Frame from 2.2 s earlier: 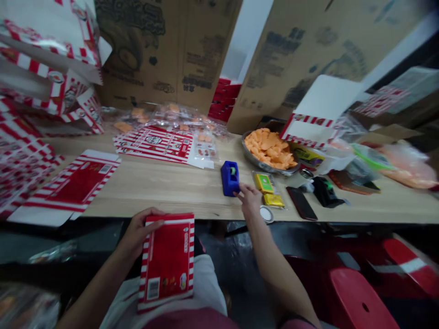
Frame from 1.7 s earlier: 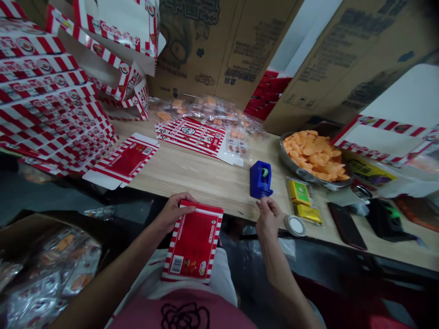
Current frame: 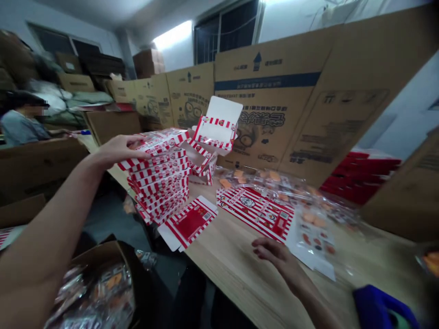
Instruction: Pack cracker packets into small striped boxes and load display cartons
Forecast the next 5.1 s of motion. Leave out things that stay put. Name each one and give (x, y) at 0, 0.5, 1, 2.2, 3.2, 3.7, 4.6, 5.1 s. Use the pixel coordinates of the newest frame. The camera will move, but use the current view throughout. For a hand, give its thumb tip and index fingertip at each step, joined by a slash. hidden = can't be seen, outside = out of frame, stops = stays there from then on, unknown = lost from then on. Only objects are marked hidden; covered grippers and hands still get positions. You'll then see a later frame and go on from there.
small red striped box: (155, 142) (151, 150) stops
small red striped box: (190, 222) (190, 220) (194, 224) (223, 285) outside outside stops
left hand: (151, 155)/(147, 142) (198, 229)/(196, 214) (199, 230)/(186, 207) (209, 281)/(212, 271) (206, 277)/(206, 275) (209, 292)/(208, 292) (205, 283)/(208, 292) (209, 289)/(215, 288)
right hand: (257, 247)/(254, 247) (209, 212)/(209, 213) unknown

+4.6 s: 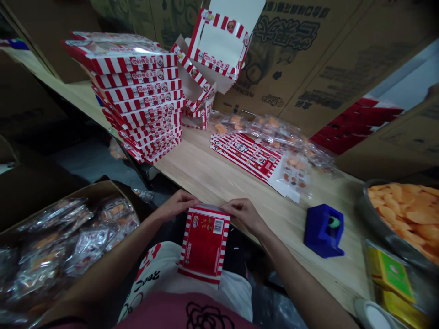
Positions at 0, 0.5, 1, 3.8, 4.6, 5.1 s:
small red striped box: (204, 243) (206, 243) (206, 245) (210, 233) (210, 190) (206, 181)
left hand: (199, 203)/(201, 209) (203, 207)/(207, 206) (201, 209)/(205, 206) (237, 222)/(239, 221) (211, 201)/(227, 188) (210, 200)/(217, 173)
right hand: (222, 206)/(223, 215) (222, 210)/(222, 211) (224, 218)/(220, 213) (240, 234)/(219, 220) (292, 158)/(296, 159) (310, 164)/(310, 165)

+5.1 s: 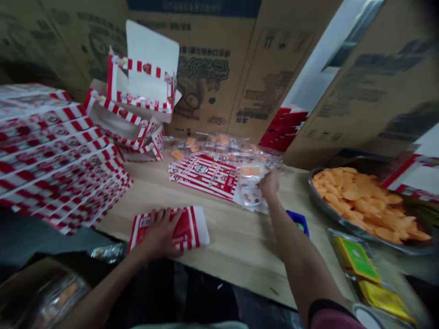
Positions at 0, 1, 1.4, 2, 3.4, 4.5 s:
small red striped box: (168, 229) (170, 242) (169, 241) (181, 288) outside outside
clear cracker packet: (252, 184) (221, 245) hidden hidden hidden hidden
left hand: (176, 253)/(180, 213) (184, 270)/(186, 220) (185, 274)/(186, 222) (188, 278)/(166, 235) (173, 284)/(174, 280) (183, 283)/(180, 276)
right hand: (263, 175)/(264, 175) (206, 228)/(196, 223) unknown

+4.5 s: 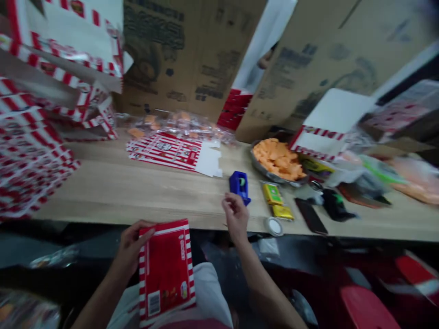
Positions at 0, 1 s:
small red striped box: (166, 269) (175, 270)
left hand: (158, 230)/(155, 228) (171, 228)/(168, 226)
right hand: (224, 203)/(224, 198) (245, 202)/(248, 209)

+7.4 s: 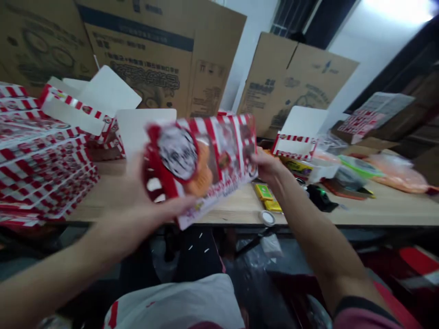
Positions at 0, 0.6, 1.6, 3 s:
bunch of filled striped boxes: (204, 166) (231, 198) (244, 200) (159, 159)
left hand: (191, 190)/(167, 151) (219, 210)/(209, 182) (224, 211)/(214, 178) (144, 181)/(127, 153)

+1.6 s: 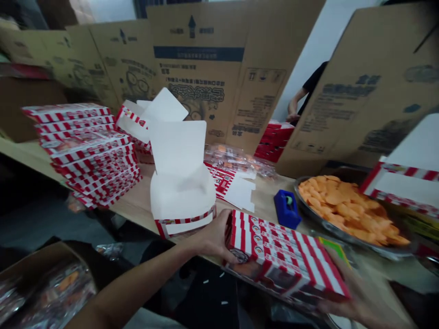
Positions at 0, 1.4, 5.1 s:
bunch of filled striped boxes: (285, 259) (180, 172) (184, 201)
bunch of filled striped boxes: (93, 149) (93, 149) (80, 146)
left hand: (242, 269)/(240, 210) (159, 194)/(150, 163) (42, 141)/(65, 155)
right hand: (318, 297)/(317, 236) (206, 186)/(200, 150) (110, 133)/(115, 141)

